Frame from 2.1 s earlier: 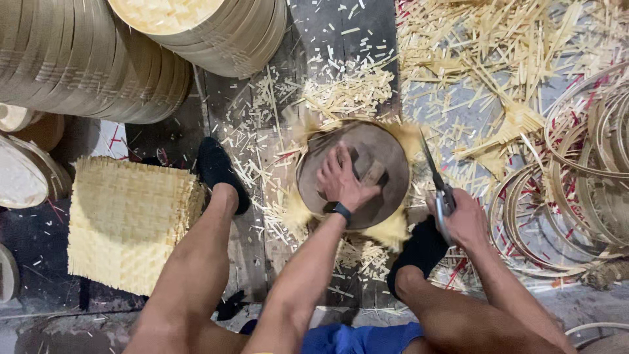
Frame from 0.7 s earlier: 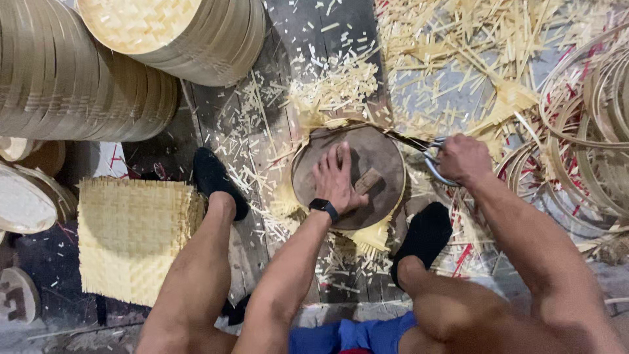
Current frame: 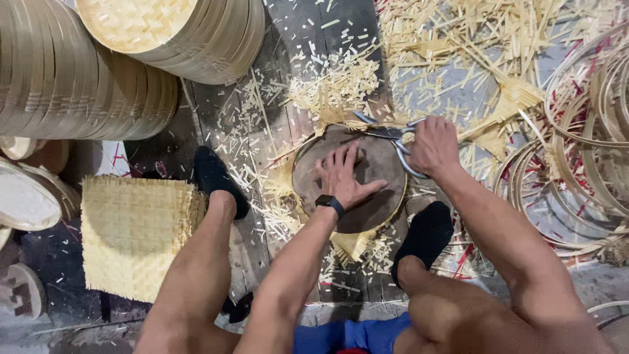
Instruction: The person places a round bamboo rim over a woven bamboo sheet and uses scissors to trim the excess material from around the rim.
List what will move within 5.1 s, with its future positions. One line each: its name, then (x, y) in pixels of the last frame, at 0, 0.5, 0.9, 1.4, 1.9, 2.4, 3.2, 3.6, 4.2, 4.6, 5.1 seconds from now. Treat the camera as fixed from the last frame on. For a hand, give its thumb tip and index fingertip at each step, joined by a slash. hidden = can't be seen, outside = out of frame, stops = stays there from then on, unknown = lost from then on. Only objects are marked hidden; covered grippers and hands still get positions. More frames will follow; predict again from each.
large metal scissors: (395, 136) (391, 140) (390, 143) (389, 143) (386, 139) (389, 138) (418, 147) (412, 147) (410, 149) (408, 151) (402, 155)
round wooden mold with two handles: (350, 179) (347, 182) (343, 185) (343, 184) (343, 183) (341, 183) (340, 181) (342, 181) (342, 184) stops
left hand: (384, 185)/(355, 141) (374, 173)/(368, 158) (378, 183)/(369, 174) (371, 177)/(324, 154) (372, 190)/(336, 149) (364, 193)/(345, 151) (355, 205)/(368, 174) (348, 211)/(370, 189) (348, 219)/(369, 200) (354, 222)/(357, 205) (368, 178)/(314, 166)
right hand: (412, 145)/(428, 137) (404, 149)/(426, 140) (405, 149)/(423, 145) (409, 150)/(423, 140) (402, 146)/(419, 135) (401, 147)/(420, 134) (422, 156)/(446, 153) (422, 152)/(437, 148) (417, 159)/(436, 149) (414, 157)/(431, 149) (415, 161)/(436, 159)

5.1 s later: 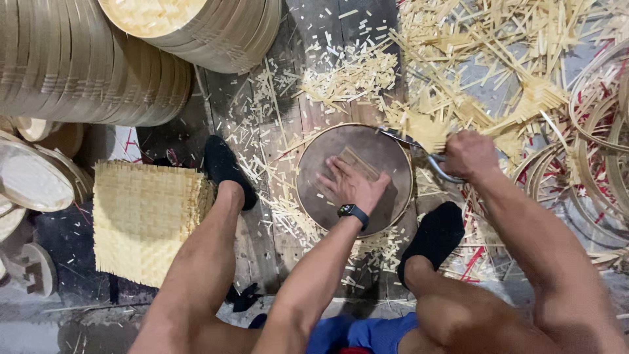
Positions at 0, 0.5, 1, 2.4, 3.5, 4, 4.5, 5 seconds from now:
large metal scissors: (423, 150) (422, 140) (412, 139) (514, 111) (479, 135) stops
round wooden mold with two handles: (355, 180) (353, 178) (352, 179) (357, 181) (352, 185) (353, 182) (355, 181) (366, 144)
round woven bamboo tray: (355, 180) (353, 178) (352, 179) (357, 181) (352, 185) (353, 182) (355, 181) (366, 144)
left hand: (385, 172)/(331, 157) (388, 185)/(340, 151) (384, 195)/(343, 150) (377, 180)/(364, 157) (355, 131)/(351, 132) (309, 152)/(304, 152) (302, 183)/(301, 198) (336, 188)/(337, 194)
right hand: (435, 157)/(458, 157) (435, 150)/(450, 151) (430, 142)/(447, 143) (500, 128)/(519, 135) (406, 184)/(417, 184) (407, 188)/(416, 185) (409, 187)/(415, 190) (420, 165)/(422, 168)

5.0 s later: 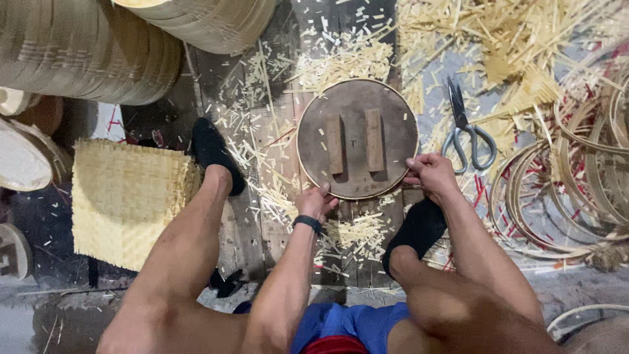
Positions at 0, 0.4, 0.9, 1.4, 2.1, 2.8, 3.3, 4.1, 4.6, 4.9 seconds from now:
round wooden mold with two handles: (357, 139) (358, 139) (358, 122) (422, 116) (432, 185) hidden hidden (351, 128) stops
round woven bamboo tray: (357, 139) (358, 139) (356, 122) (417, 103) (354, 107) (346, 135) (347, 133) outside outside outside
left hand: (325, 182)/(326, 188) (328, 186)/(328, 189) (323, 158)/(319, 152) (376, 133)/(370, 111) (300, 97)/(303, 85) (283, 98)/(283, 111) (404, 171)/(398, 143) (174, 1)/outside outside (168, 0)/outside
right hand: (408, 162)/(409, 165) (410, 160)/(415, 164) (393, 140)/(401, 133) (392, 143)/(395, 128) (447, 190)/(441, 167) (413, 194)/(411, 187) (418, 194)/(418, 192) (421, 191)/(416, 188) stops

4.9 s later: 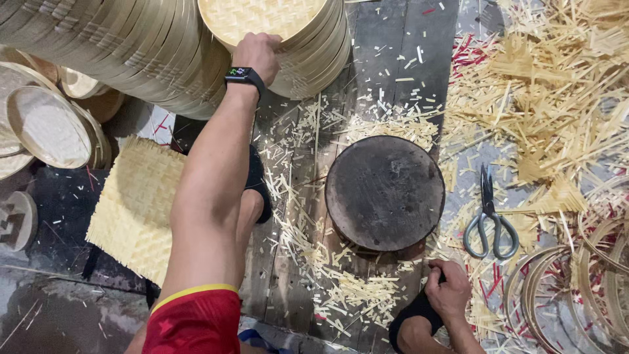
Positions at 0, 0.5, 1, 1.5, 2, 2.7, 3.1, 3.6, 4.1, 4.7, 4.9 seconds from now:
square woven bamboo sheet: (143, 206) (143, 206) (156, 210) (154, 213) (274, 186) (399, 202) (393, 199) (395, 195) (413, 201) (386, 196) (385, 194)
left hand: (265, 50)/(278, 47) (229, 175)/(213, 135) (195, 231)/(184, 219) (188, 202)/(191, 191) (280, 210)/(297, 194) (350, 207)/(321, 178) (334, 199)/(327, 194) (336, 200)/(324, 196) (360, 226)/(355, 223) (330, 203)/(318, 204) (331, 200)/(315, 195)
right hand: (437, 267)/(433, 262) (443, 265)/(438, 259) (443, 267)/(439, 260) (445, 267)/(441, 262) (440, 258)/(439, 254) (447, 235)/(448, 229) (444, 235)/(450, 230) (384, 233)/(394, 203) (385, 236)/(395, 206) (383, 234)/(393, 203) (399, 232)/(411, 203)

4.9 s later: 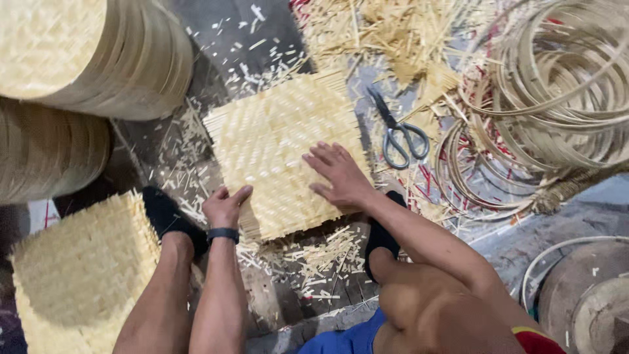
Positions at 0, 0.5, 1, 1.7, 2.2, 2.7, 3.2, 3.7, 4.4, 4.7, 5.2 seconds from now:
thin round bamboo rim: hidden (560, 66) (626, 103) (322, 105) (300, 130) (308, 177) (304, 162) (293, 149) (290, 182) (285, 158) (288, 161)
left hand: (248, 188)/(233, 191) (249, 187)/(237, 182) (249, 182)/(224, 177) (193, 133)/(222, 141) (186, 159)/(206, 171) (192, 156)/(198, 181) (193, 167)/(203, 188) (194, 173)/(210, 192) (196, 184)/(209, 199) (214, 179)/(216, 177) (234, 189)/(230, 185)
right hand: (314, 181)/(310, 151) (517, 142)/(529, 134) (566, 182)/(563, 166) (448, 153)/(457, 90) (403, 78)/(376, 116) (392, 97)/(415, 134) (400, 103)/(408, 140) (395, 111)/(381, 142) (352, 126)/(355, 140) (344, 140)/(345, 128) (344, 141)/(344, 134)

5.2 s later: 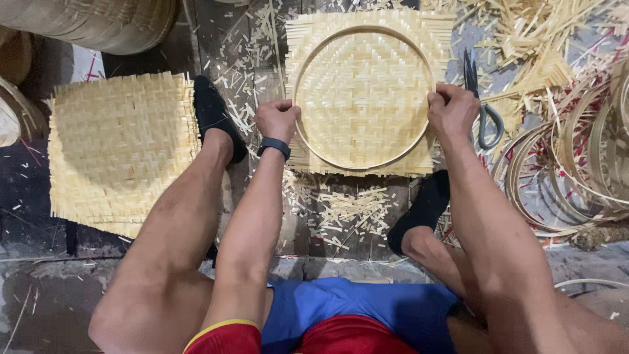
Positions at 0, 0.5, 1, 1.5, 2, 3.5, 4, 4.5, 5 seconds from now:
square woven bamboo sheet: (367, 93) (367, 93) (367, 93) (367, 93) (375, 91) (373, 100) (368, 101) (376, 100) (372, 108)
thin round bamboo rim: (364, 97) (365, 95) (366, 94) (365, 98) (374, 100) (371, 105) (367, 106) (374, 105) (373, 111)
left hand: (296, 109)/(292, 104) (297, 106)/(291, 101) (299, 108)/(291, 101) (299, 110)/(292, 105) (372, 39)/(369, 19) (373, 32)/(355, 51) (371, 28)/(355, 39) (326, 35)/(318, 32) (311, 62)/(311, 75)
right hand: (433, 95)/(436, 86) (435, 90)/(440, 83) (433, 91)/(436, 85) (430, 94)/(435, 89) (344, 168)/(349, 123) (410, 30)/(415, 44) (415, 45)/(409, 73) (332, 18)/(344, 42) (327, 41)/(350, 55)

